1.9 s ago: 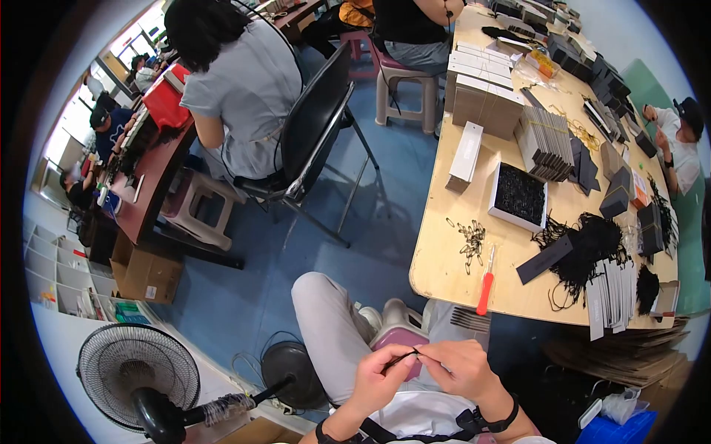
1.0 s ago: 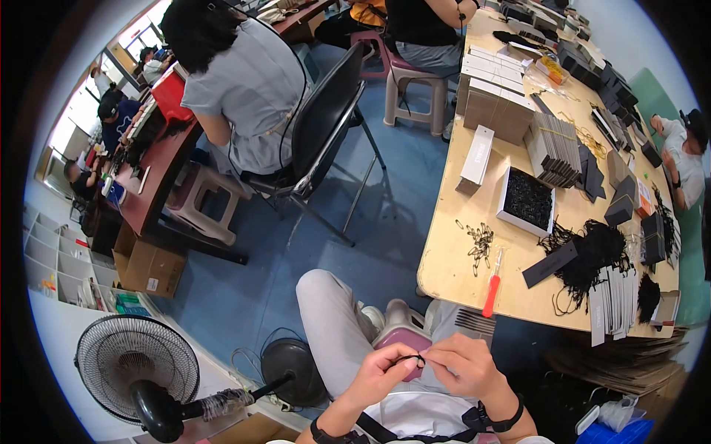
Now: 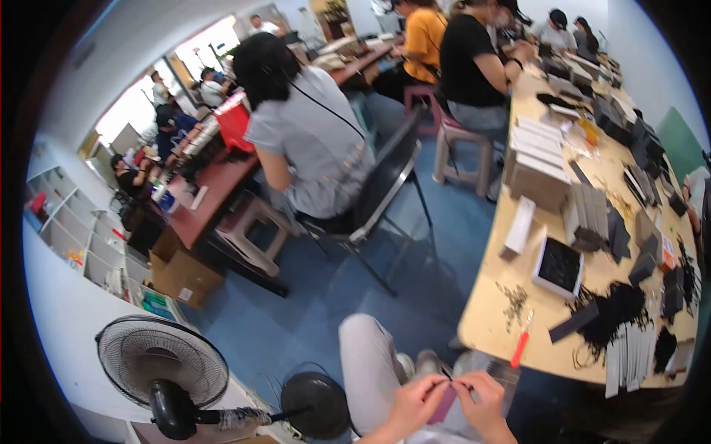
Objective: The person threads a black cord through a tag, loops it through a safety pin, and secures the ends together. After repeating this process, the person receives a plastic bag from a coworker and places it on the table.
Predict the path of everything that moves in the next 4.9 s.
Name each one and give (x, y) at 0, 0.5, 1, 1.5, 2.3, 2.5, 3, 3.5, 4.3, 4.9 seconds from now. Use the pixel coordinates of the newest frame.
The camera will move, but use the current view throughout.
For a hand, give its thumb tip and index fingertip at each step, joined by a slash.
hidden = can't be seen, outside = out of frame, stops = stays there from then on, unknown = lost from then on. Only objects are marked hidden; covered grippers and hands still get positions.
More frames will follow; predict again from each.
black cord with safety pin: (442, 380) (444, 385) (449, 395) (453, 392) (461, 385) (463, 385) (469, 390) (474, 394) (483, 420) (497, 420)
left hand: (445, 383)/(444, 382) (449, 386)/(450, 384) (453, 392)/(452, 389) (451, 400)/(451, 394) (454, 380)/(456, 388) (455, 380)/(458, 386) (461, 382)/(462, 383) (472, 394)/(476, 392) (473, 416)/(473, 403) (475, 418)/(489, 407)
right hand: (456, 385)/(459, 381) (465, 390)/(465, 388) (465, 392)/(469, 387) (460, 396)/(460, 396) (469, 386)/(474, 386) (471, 386)/(473, 384) (471, 389)/(475, 387) (486, 396)/(486, 388) (492, 423)/(495, 421) (515, 430)/(510, 419)

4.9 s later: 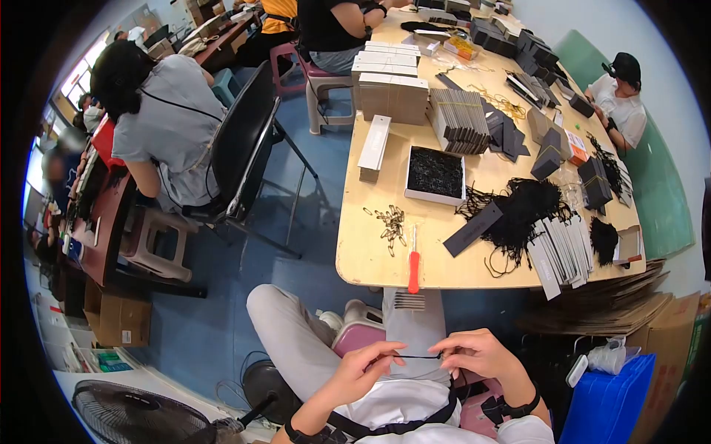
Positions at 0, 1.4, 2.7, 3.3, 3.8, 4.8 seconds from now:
black cord with safety pin: (417, 356) (415, 358) (417, 331) (421, 335) (416, 336) (415, 328)
left hand: (391, 360)/(402, 345) (383, 344)/(395, 335) (403, 317)/(407, 311) (406, 331)/(405, 329) (409, 327)/(404, 326) (411, 326)/(403, 323)
right hand: (442, 363)/(431, 352) (443, 368)/(444, 364) (426, 345)/(425, 340) (430, 347)/(430, 344) (421, 348)/(424, 345) (417, 336)/(418, 335)

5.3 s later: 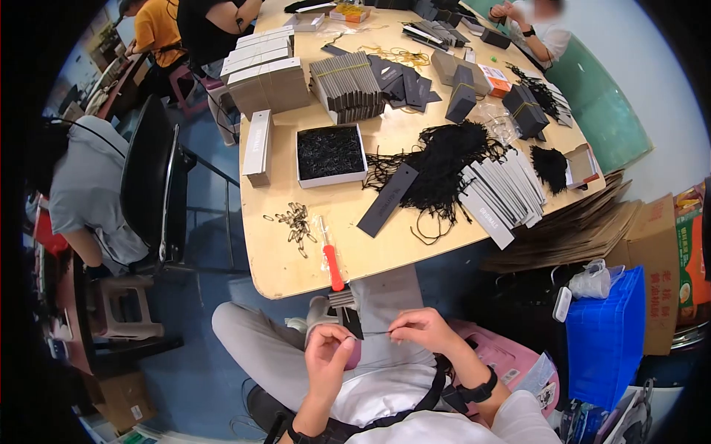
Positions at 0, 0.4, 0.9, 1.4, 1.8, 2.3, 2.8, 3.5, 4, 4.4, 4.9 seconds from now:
black cord with safety pin: (372, 333) (366, 346) (368, 350) (367, 354) (363, 360) (343, 347) (399, 300) hidden hidden hidden hidden
grey paper tag: (352, 323) (365, 345) (382, 344) (381, 347) (385, 359) (394, 356) (464, 294) (481, 210) (490, 225) stops
black cord: hidden hidden hidden hidden hidden hidden hidden hidden (421, 214) (406, 239) (386, 257)
left hand: (354, 342)/(344, 337) (348, 350)/(342, 350) (375, 365)/(370, 360) (358, 357)/(350, 348) (343, 352)/(333, 349) (303, 333)/(290, 332) (362, 305)/(352, 299) (368, 284)/(360, 254) (287, 256)/(279, 246) (284, 238)/(278, 239) (346, 284)/(334, 274)
right hand: (392, 334)/(388, 333) (386, 345)/(381, 340) (374, 348)/(374, 343) (369, 355)/(377, 339) (375, 375)/(358, 360) (385, 369)/(368, 334) (461, 314)/(476, 285) (478, 218)/(486, 203) (407, 245)/(412, 239) (364, 302)/(368, 297) (362, 281)/(369, 265)

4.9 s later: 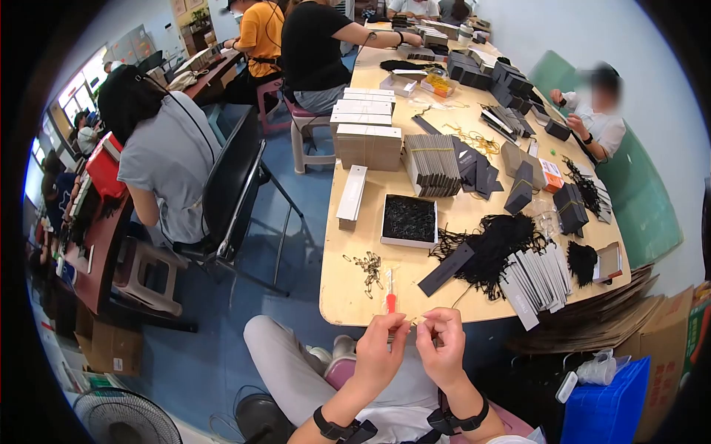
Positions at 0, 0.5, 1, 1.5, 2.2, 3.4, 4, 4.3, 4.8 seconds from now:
black cord: (442, 312) (436, 317) (423, 338) (429, 348) (421, 372) (424, 374) (417, 374) (411, 373) (405, 367)
small safety pin: (411, 322) (410, 326) (406, 338) (413, 360) hidden hidden hidden hidden hidden
left hand: (405, 326)/(400, 316) (407, 334)/(402, 323) (407, 339)/(407, 336) (415, 359)/(412, 359) (416, 377)/(420, 375) (420, 377)/(419, 372) (414, 375)/(416, 378) (403, 365)/(407, 360) (395, 369)/(402, 364)
right hand: (419, 326)/(429, 315) (417, 324)/(422, 317) (429, 336)/(427, 332) (447, 316)/(447, 315) (427, 376)/(421, 360) (421, 380)/(432, 369) (420, 376)/(421, 372) (422, 369)/(424, 365) (411, 378)/(413, 375)

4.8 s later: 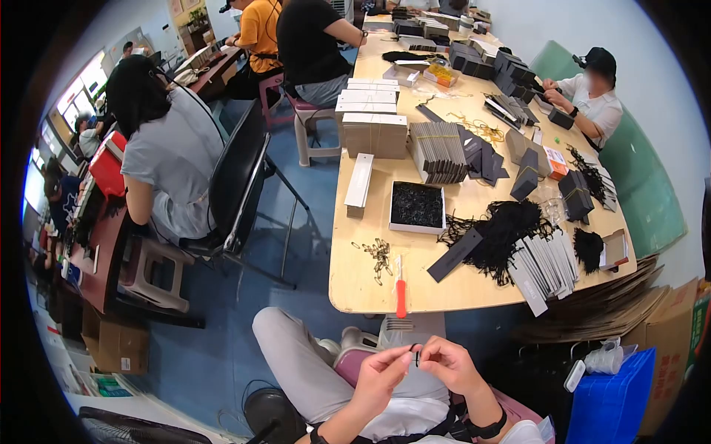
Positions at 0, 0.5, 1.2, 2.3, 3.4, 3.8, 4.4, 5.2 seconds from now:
black cord: (417, 353) (414, 362) (415, 351) (409, 361) (412, 356) (415, 358) (410, 369) (393, 382)
left hand: (406, 355)/(414, 350) (416, 368)/(420, 365) (415, 354)/(417, 352) (412, 360)/(414, 358) (407, 355)/(410, 354) (407, 356)/(400, 349) (381, 366)/(389, 358) (361, 373)/(372, 357)
right hand: (422, 364)/(424, 361) (425, 359)/(425, 356) (425, 360)/(426, 351) (424, 359)/(424, 358) (422, 358)/(420, 347) (423, 360)/(423, 353) (435, 375)/(433, 370) (425, 381)/(425, 380)

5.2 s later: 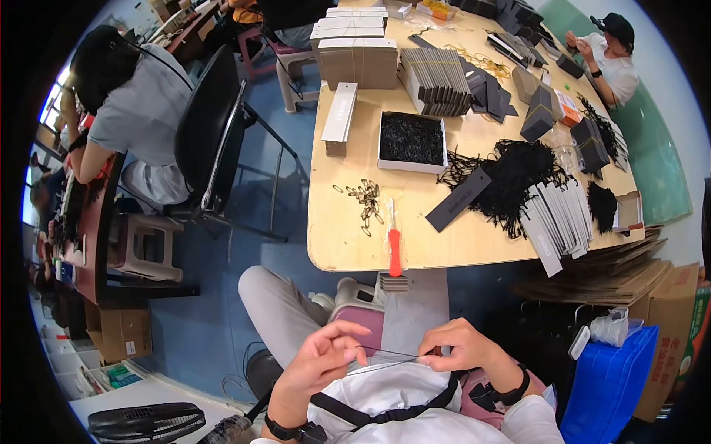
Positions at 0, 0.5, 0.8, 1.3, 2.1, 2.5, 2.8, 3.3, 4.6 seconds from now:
black cord: (387, 359) (384, 358) (400, 325) (422, 299) (414, 318) (414, 322) (416, 330) (405, 341) (384, 322)
grey paper tag: hidden hidden hidden hidden hidden hidden (403, 318) (397, 326) (415, 354)
left hand: (348, 349)/(361, 329) (331, 348)/(332, 324) (361, 317)/(367, 308) (385, 304)/(386, 295) (395, 319)/(390, 314) (399, 318)/(392, 315) (399, 334)/(393, 331) (405, 348)/(397, 336) (374, 300)/(356, 297)
right hand: (424, 356)/(424, 354) (424, 359)/(424, 359) (438, 333)/(434, 335) (453, 305)/(452, 307) (430, 323)/(429, 325) (430, 325)/(429, 326) (428, 336)/(428, 332) (412, 342)/(418, 333) (415, 367)/(403, 333)

